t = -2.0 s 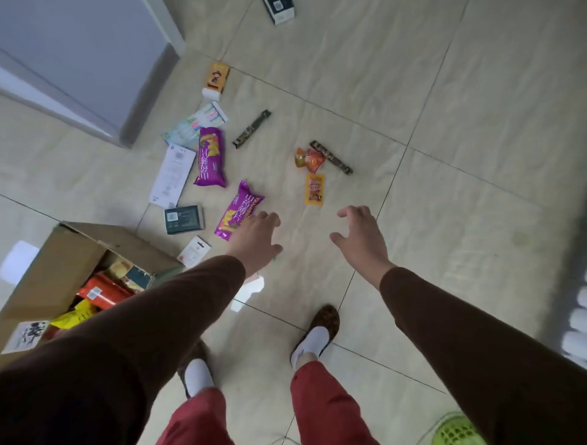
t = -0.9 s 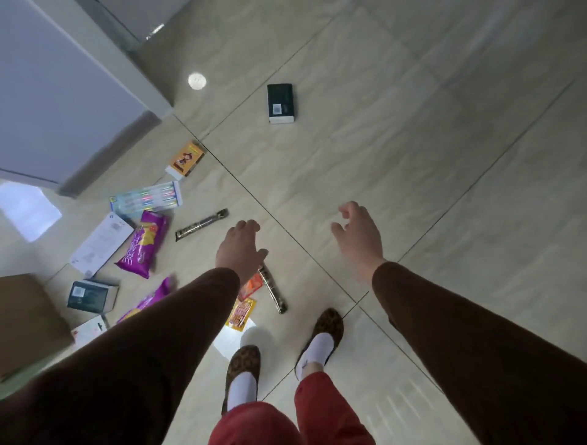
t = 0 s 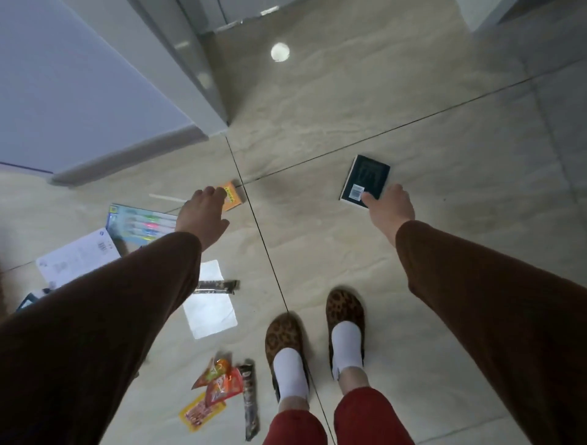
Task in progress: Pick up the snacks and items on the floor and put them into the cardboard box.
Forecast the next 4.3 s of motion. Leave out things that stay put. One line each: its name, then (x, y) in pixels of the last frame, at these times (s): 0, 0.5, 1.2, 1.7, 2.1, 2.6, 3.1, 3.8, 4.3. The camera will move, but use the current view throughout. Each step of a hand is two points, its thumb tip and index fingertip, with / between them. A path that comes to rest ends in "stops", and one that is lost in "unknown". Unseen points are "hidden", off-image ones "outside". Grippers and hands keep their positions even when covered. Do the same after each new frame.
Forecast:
small orange box: (229, 196) (232, 200) (178, 325) outside outside outside outside outside outside
dark green tissue pack: (365, 182) (354, 181) (306, 278) (182, 404) outside outside outside outside outside
left hand: (222, 224)/(220, 202) (231, 219)/(223, 188) (156, 335)/(135, 319) outside outside outside outside outside outside
right hand: (363, 192)/(386, 194) (338, 188)/(369, 183) (286, 313)/(317, 291) outside outside outside outside outside outside

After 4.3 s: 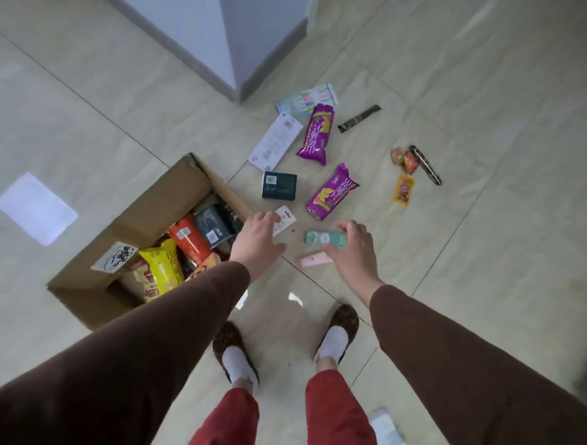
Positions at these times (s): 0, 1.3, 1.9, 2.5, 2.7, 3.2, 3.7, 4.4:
red snack packet: (410, 162) (410, 162) (417, 165) (451, 143) (457, 142) (375, 205) (205, 286) (115, 282)
black stick packet: (426, 165) (426, 165) (424, 161) (477, 142) (486, 137) (404, 174) (243, 235) (162, 248)
left hand: (284, 244)/(280, 219) (436, 161)/(428, 146) (419, 166)/(410, 152) (452, 146)/(448, 137) (460, 146)/(452, 138) (381, 207)/(372, 198) (212, 282)/(198, 274) (120, 294)/(101, 288)
right hand: (326, 244)/(336, 226) (474, 166)/(479, 160) (432, 173)/(438, 166) (478, 160)/(484, 155) (490, 158)/(495, 153) (417, 199)/(419, 189) (256, 261)/(260, 250) (173, 266)/(183, 243)

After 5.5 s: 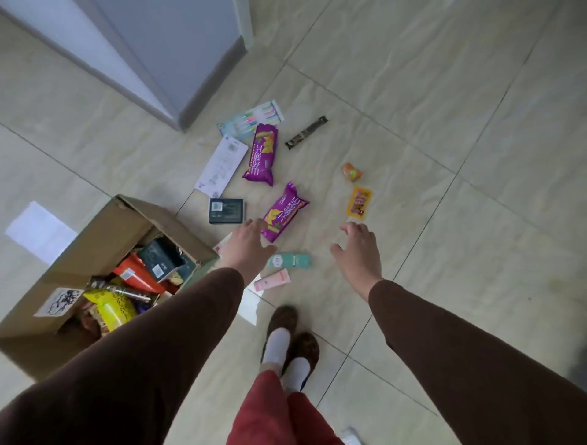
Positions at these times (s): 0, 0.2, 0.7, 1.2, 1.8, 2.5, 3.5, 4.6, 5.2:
small orange snack packet: (351, 172) (351, 172) (351, 172) (355, 175) (350, 183) (268, 229) (68, 354) hidden hidden
flat yellow snack packet: (359, 203) (359, 203) (359, 203) (358, 204) (364, 194) (326, 201) (152, 291) (126, 317) (126, 317)
left hand: (275, 245)/(267, 226) (302, 213)/(293, 195) (356, 168)/(347, 155) (357, 164)/(357, 153) (353, 177)/(352, 168) (271, 233)/(261, 218) (51, 370)/(37, 357) (189, 304)/(181, 275) (262, 223)/(252, 202)
right hand: (335, 246)/(342, 229) (359, 216)/(364, 203) (388, 187)/(392, 178) (362, 197)/(370, 184) (374, 187)/(380, 186) (327, 185)/(327, 189) (98, 306)/(96, 309) (259, 286)/(262, 270) (313, 203)/(321, 190)

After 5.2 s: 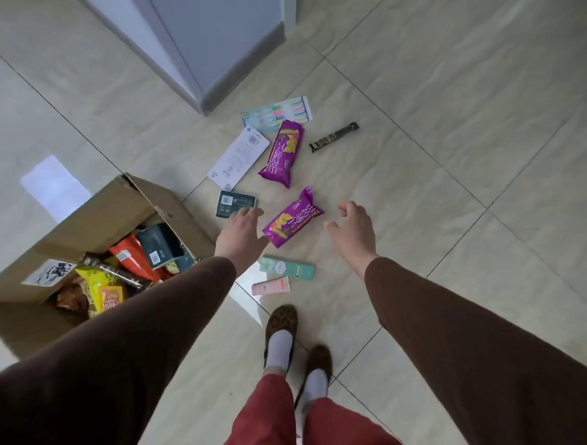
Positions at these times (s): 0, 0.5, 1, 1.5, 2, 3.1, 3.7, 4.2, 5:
purple snack bag: (283, 153) (283, 153) (286, 149) (272, 157) (186, 214) (67, 304) (73, 302) stops
purple snack bag: (293, 218) (293, 218) (287, 226) (318, 189) (256, 193) (124, 258) (130, 262) stops
left hand: (270, 235)/(262, 210) (280, 180)/(269, 162) (293, 163)/(274, 145) (279, 168)/(260, 152) (189, 236)/(152, 219) (18, 332)/outside (105, 310)/(95, 277) (225, 267)/(216, 237) (300, 153)/(287, 134)
right hand: (329, 222)/(339, 209) (315, 187)/(323, 174) (301, 230)/(290, 206) (328, 196)/(331, 172) (238, 223)/(267, 196) (58, 298)/(107, 266) (190, 313)/(207, 292) (299, 262)/(311, 244) (365, 125)/(370, 112)

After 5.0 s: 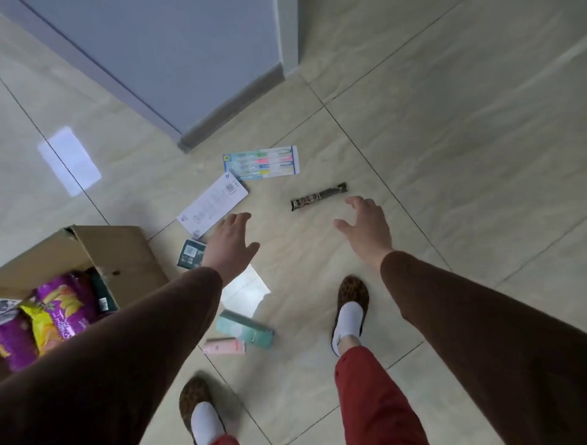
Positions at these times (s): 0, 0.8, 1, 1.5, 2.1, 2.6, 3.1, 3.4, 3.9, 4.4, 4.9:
colorful toothbrush pack: (261, 163) (261, 163) (261, 163) (265, 159) (222, 208) (130, 363) (30, 378) (25, 342) (35, 304) stops
black stick packet: (318, 196) (318, 196) (317, 197) (317, 187) (298, 199) (210, 307) (116, 307) (120, 277) (134, 274) stops
left hand: (257, 244)/(248, 216) (258, 190)/(248, 171) (262, 177)/(253, 152) (266, 164)/(258, 151) (218, 216)/(200, 205) (89, 408)/(72, 404) outside outside outside (91, 301)/(91, 266) (168, 233)/(165, 209)
right hand: (337, 221)/(348, 203) (313, 200)/(309, 182) (318, 203)/(314, 189) (319, 189)/(320, 181) (301, 213)/(309, 202) (170, 374)/(179, 364) (34, 391)/(52, 373) (9, 355)/(40, 333) (74, 363)/(93, 343) (161, 312)/(180, 293) (182, 269)/(196, 248)

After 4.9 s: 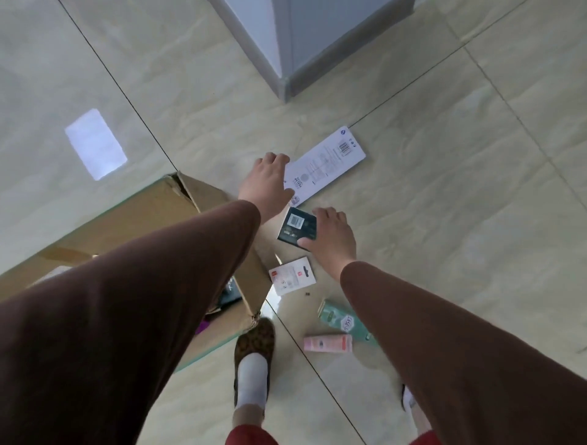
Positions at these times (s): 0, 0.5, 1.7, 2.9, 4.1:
long white blister pack: (322, 165) (315, 163) (121, 298) (102, 340) (102, 340)
dark green tissue pack: (299, 228) (306, 232) (186, 283) (135, 311) (135, 311)
small white card pack: (292, 275) (292, 275) (292, 275) (292, 275) (305, 297)
pink tube: (327, 343) (327, 343) (327, 343) (327, 343) (335, 326)
teal box: (347, 322) (347, 322) (347, 322) (347, 322) (371, 329)
left hand: (290, 189)/(286, 158) (308, 189)/(297, 160) (20, 395)/(15, 394) (236, 423)/(229, 361) (311, 302)/(302, 284)
right hand: (301, 239)/(315, 213) (315, 244)/(324, 216) (112, 359)/(159, 329) outside/(359, 410) (345, 343)/(353, 310)

